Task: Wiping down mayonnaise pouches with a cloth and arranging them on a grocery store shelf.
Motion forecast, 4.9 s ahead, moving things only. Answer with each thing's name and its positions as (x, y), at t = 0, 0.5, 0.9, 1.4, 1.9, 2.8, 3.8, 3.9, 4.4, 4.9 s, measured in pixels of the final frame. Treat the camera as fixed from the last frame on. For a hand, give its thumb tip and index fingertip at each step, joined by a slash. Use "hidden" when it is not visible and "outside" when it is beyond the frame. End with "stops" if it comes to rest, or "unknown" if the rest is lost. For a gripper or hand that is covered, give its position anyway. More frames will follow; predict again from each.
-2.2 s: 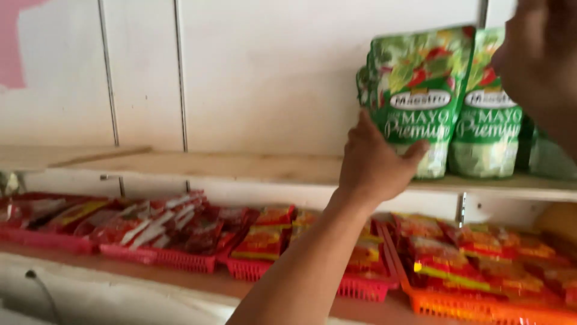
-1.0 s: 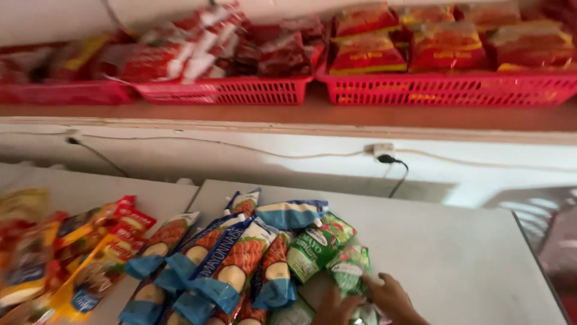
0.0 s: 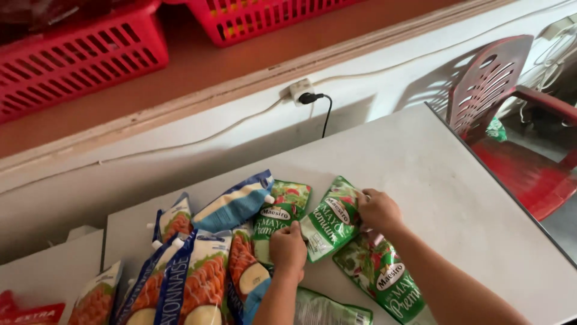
pink cloth: hidden (405, 234) (405, 237) hidden hidden hidden (364, 219) (345, 238) (396, 193) (365, 188)
green Maestro mayo pouch: (332, 219) (350, 221) (345, 226) (346, 220) (345, 221) (351, 224) (346, 220) (346, 218) (358, 208) (337, 202)
left hand: (297, 221)/(296, 234) (305, 218)/(309, 231) (293, 225)/(300, 230) (303, 228)/(305, 230) (309, 231)/(315, 235) (315, 238)/(320, 239) (310, 233)/(310, 233) (313, 233)/(308, 233) (311, 230)/(319, 234) (319, 225)/(314, 230)
right hand: (359, 192)/(360, 194) (374, 190)/(375, 202) (372, 189)/(372, 199) (333, 211)/(333, 204) (342, 210)/(345, 192) (336, 218)/(330, 206) (357, 243)/(349, 227) (333, 266)/(328, 244) (408, 186)/(406, 178) (377, 175)/(371, 167)

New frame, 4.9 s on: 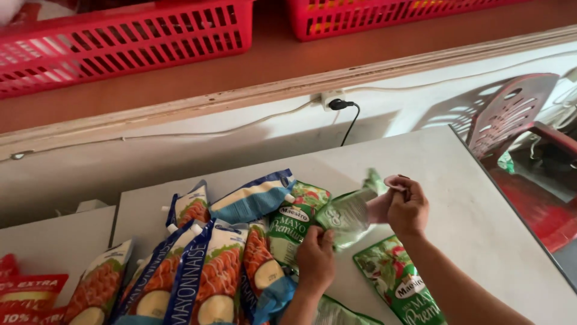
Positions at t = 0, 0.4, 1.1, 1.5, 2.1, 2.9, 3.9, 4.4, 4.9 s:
pink cloth: (382, 202) (361, 199) (343, 201) (341, 172) (346, 177) (339, 233) hidden hidden hidden
green Maestro mayo pouch: (352, 212) (345, 220) (350, 226) (349, 229) (352, 232) (364, 225) (451, 250) (515, 260) hidden
left hand: (332, 233)/(326, 237) (325, 232)/(316, 235) (322, 239)/(324, 235) (317, 240)/(326, 242) (315, 240)/(323, 243) (322, 234)/(319, 247) (393, 256)/(370, 240) unknown
right hand: (396, 191)/(392, 183) (361, 220)/(352, 207) (341, 219)/(326, 195) (382, 165)/(374, 177) (360, 181)/(359, 180) (347, 246)/(337, 239) (454, 194)/(419, 198) (494, 198)/(474, 199) unknown

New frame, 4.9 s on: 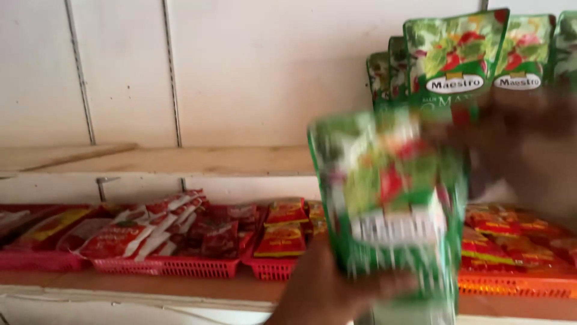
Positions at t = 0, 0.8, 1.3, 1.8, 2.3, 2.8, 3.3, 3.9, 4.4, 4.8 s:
pink cloth: hidden hidden (390, 21) (387, 21) (385, 21) (382, 21) (359, 197) hidden hidden hidden
green Maestro mayo pouch: (395, 221) (318, 94) (332, 96) (340, 100) (339, 100) (338, 102) (343, 102) hidden hidden hidden
left hand: (412, 277)/(406, 232) (330, 120)/(326, 114) (346, 118)/(336, 118) (349, 139)/(334, 134) (347, 142)/(342, 136) (349, 144)/(329, 142) (371, 213)/(358, 190) outside outside outside

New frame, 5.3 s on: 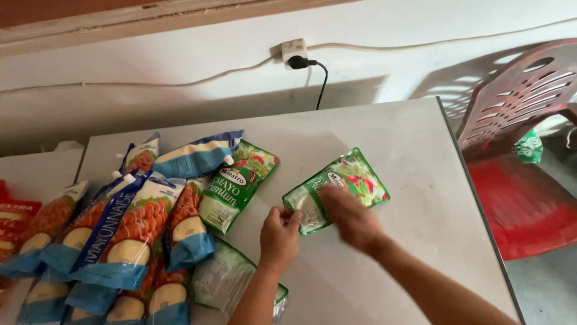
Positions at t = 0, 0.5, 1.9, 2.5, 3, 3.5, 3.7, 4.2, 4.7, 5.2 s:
pink cloth: hidden (312, 183) hidden (363, 180) (350, 163) (357, 169) (370, 157) (326, 199) (337, 165) (365, 204)
green Maestro mayo pouch: (335, 191) (338, 188) (333, 193) (334, 191) (336, 172) (332, 182) (338, 189) (336, 208) (334, 213) (327, 218)
left hand: (299, 210)/(291, 214) (307, 202)/(297, 211) (311, 225)/(307, 203) (312, 222)/(306, 200) (311, 213)/(289, 188) (323, 221)/(311, 211) (343, 215)/(332, 210) (295, 209)/(289, 215) (287, 208)/(296, 220) (288, 219)/(293, 234)
right hand: (334, 212)/(322, 195) (314, 218)/(307, 191) (331, 178)/(321, 173) (338, 205)/(340, 174) (316, 206)/(327, 171) (349, 192)/(359, 155) (371, 169)/(366, 153) (323, 213)/(320, 197) (334, 172)/(350, 156) (371, 204)/(371, 202)

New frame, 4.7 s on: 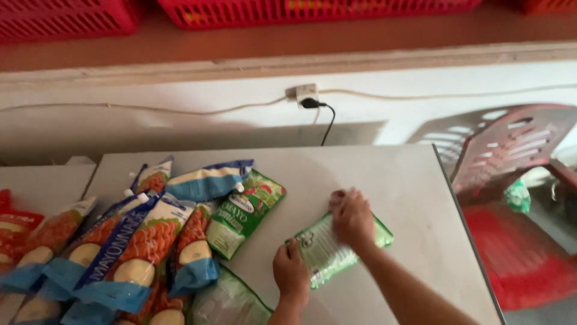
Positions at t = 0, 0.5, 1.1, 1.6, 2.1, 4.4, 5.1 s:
pink cloth: (341, 199) (368, 237) (344, 233) (303, 243) (362, 220) hidden hidden
green Maestro mayo pouch: (338, 244) (332, 249) (338, 244) (333, 247) (327, 254) hidden outside
left hand: (293, 237)/(301, 250) (294, 247)/(298, 264) (309, 265)/(315, 268) (298, 261)/(299, 267) (296, 268)/(281, 274) unknown
right hand: (338, 205)/(354, 190) (373, 236)/(374, 235) (340, 244)/(343, 232) (309, 250)/(295, 241) (365, 204)/(374, 210) unknown

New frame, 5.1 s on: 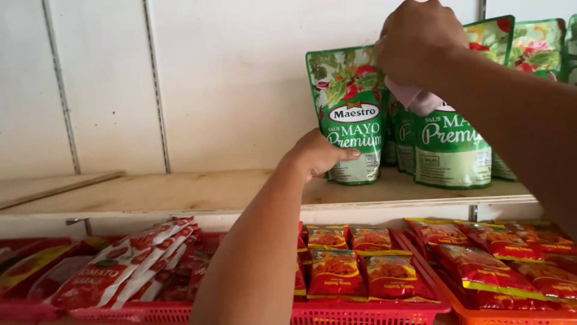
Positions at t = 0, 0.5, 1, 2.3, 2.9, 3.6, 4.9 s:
pink cloth: (413, 96) (452, 184) (447, 181) (452, 179) hidden hidden hidden
green Maestro mayo pouch: (350, 116) (355, 118) (364, 115) (369, 107) hidden hidden hidden
left hand: (360, 156)/(355, 142) (376, 160)/(329, 140) (380, 160)/(353, 136) (388, 166)/(338, 130) outside outside outside
right hand: (386, 54)/(396, 47) (398, 136)/(408, 136) (424, 184)/(441, 179) (436, 171)/(448, 177) outside outside outside

